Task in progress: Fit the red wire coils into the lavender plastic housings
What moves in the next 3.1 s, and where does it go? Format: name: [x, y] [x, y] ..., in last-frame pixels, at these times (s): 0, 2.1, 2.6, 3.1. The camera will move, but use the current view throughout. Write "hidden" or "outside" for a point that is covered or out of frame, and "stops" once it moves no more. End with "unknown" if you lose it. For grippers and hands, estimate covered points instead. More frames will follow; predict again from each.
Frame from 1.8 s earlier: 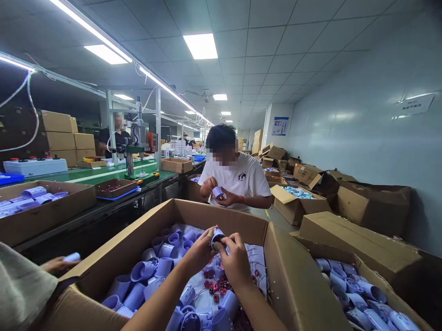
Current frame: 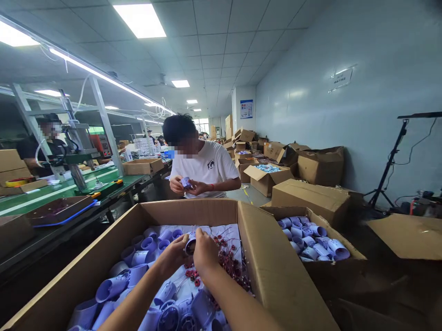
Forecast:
lavender plastic housing: [191, 245] hidden [185, 258] hidden

